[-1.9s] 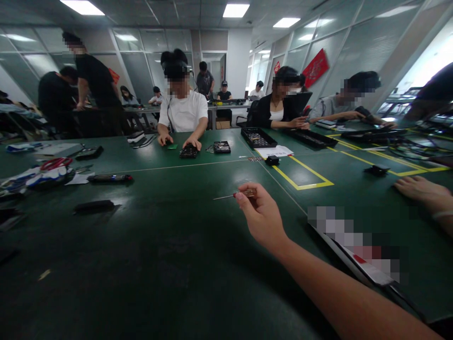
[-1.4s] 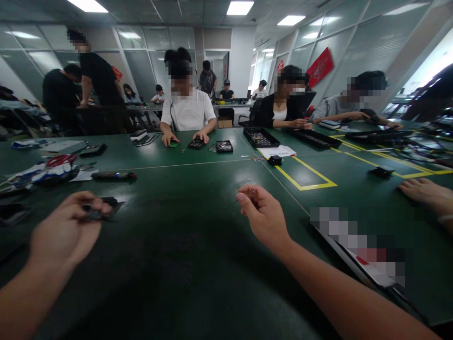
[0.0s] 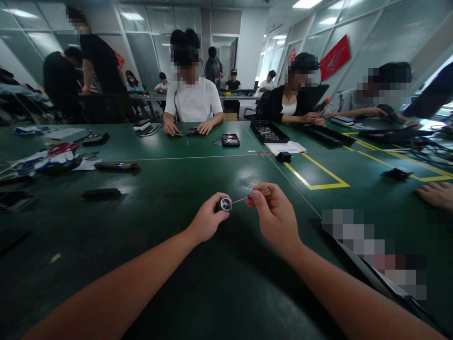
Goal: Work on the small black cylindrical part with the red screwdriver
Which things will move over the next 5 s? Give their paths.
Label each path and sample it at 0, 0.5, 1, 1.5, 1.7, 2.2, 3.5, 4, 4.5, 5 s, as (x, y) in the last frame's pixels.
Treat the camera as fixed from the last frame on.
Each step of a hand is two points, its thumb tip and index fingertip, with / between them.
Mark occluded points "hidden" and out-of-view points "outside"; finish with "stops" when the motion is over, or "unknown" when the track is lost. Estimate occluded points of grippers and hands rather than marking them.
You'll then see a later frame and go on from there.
small red-handled screwdriver: (251, 196) (252, 195) (250, 196) (246, 205) (244, 200) (245, 200) (248, 194) stops
left hand: (229, 215)/(231, 205) (231, 214)/(233, 204) (234, 212)/(232, 203) (232, 211)/(233, 203) (229, 208)/(229, 199) (228, 209)/(229, 200) (225, 206)/(225, 196) stops
right hand: (253, 191)/(252, 192) (254, 190)/(253, 191) (254, 192)/(252, 193) (253, 196)/(243, 207) (251, 196)/(246, 195) (250, 196)/(247, 195) (257, 185)/(252, 189) (251, 191)/(246, 192) stops

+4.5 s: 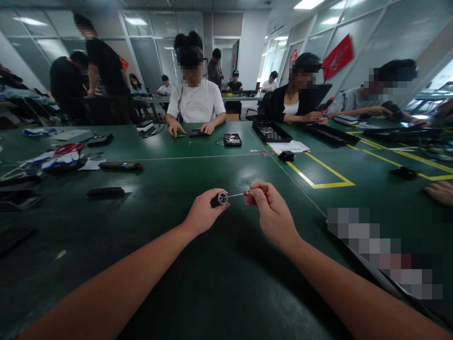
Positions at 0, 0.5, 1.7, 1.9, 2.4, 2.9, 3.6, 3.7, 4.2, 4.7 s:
right hand: (255, 188)/(249, 189) (256, 187)/(251, 189) (253, 190)/(248, 191) (252, 191)/(248, 191) (252, 189)/(248, 191) (252, 187)/(249, 189) (254, 185)/(246, 193) (252, 188)/(247, 190) (252, 189)/(250, 189) (263, 177)/(259, 186)

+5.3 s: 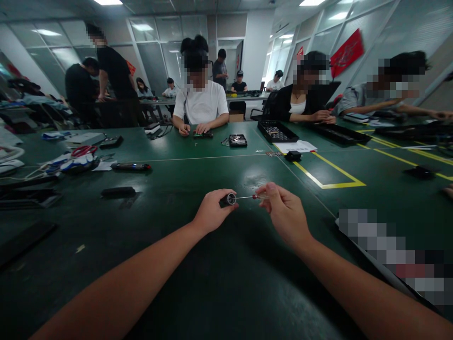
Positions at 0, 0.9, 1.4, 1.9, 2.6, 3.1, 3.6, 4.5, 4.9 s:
small red-handled screwdriver: (255, 196) (259, 190) (259, 192) (258, 191) (255, 193) (254, 194) (254, 194) (262, 192) (263, 188)
small round silver insert: (231, 199) (233, 197) (231, 198) (231, 198) (230, 199) (229, 197) (230, 197) (229, 196) (247, 220)
right hand: (266, 183)/(255, 192) (267, 180)/(263, 189) (268, 182)/(263, 188) (266, 183)/(262, 187) (261, 188)/(257, 188) (261, 188)/(259, 189) (260, 189)/(258, 186) (268, 181)/(268, 189) (271, 179)/(269, 185)

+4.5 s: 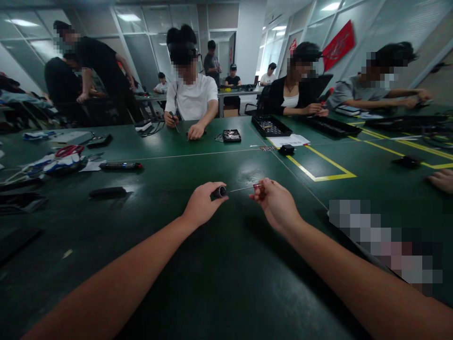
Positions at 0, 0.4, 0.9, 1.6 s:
small red-handled screwdriver: (254, 187) (255, 182) (260, 178) (258, 178)
small black cylindrical part: (219, 193) (216, 193) (235, 213) (235, 213)
small round silver insert: (222, 192) (241, 216) (241, 215) hidden
left hand: (225, 197)/(227, 186) (223, 197)/(224, 186) (236, 218)/(243, 209) (239, 218)/(242, 215)
right hand: (260, 175)/(260, 184) (263, 173)/(261, 179) (270, 168)/(267, 173) (270, 170)/(264, 174)

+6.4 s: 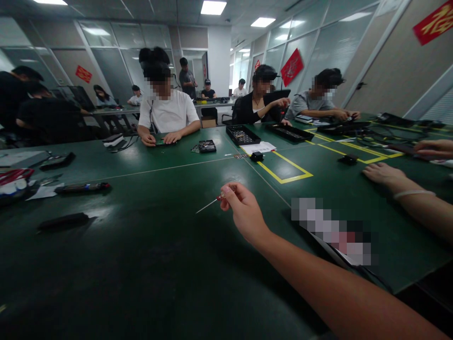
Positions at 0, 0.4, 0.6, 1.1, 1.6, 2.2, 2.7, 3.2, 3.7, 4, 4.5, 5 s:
small red-handled screwdriver: (219, 198) (218, 201) (219, 202) (219, 199) (216, 202) (214, 205) (216, 203) (213, 205) (211, 206) (208, 210) (214, 212) (213, 210)
small black cylindrical part: hidden (98, 227) (145, 209) (179, 206) (191, 217) stops
small round silver insert: hidden hidden hidden (181, 205) (195, 216) stops
right hand: (223, 186)/(221, 193) (219, 189)/(218, 194) (219, 189)/(217, 195) (221, 190)/(218, 193) (219, 195)/(217, 196) (216, 199)/(214, 199) (220, 196)/(217, 199) (217, 199)/(213, 198) (215, 203)/(210, 202) (210, 209)/(206, 209) (216, 200)/(212, 203) (217, 199)/(211, 207)

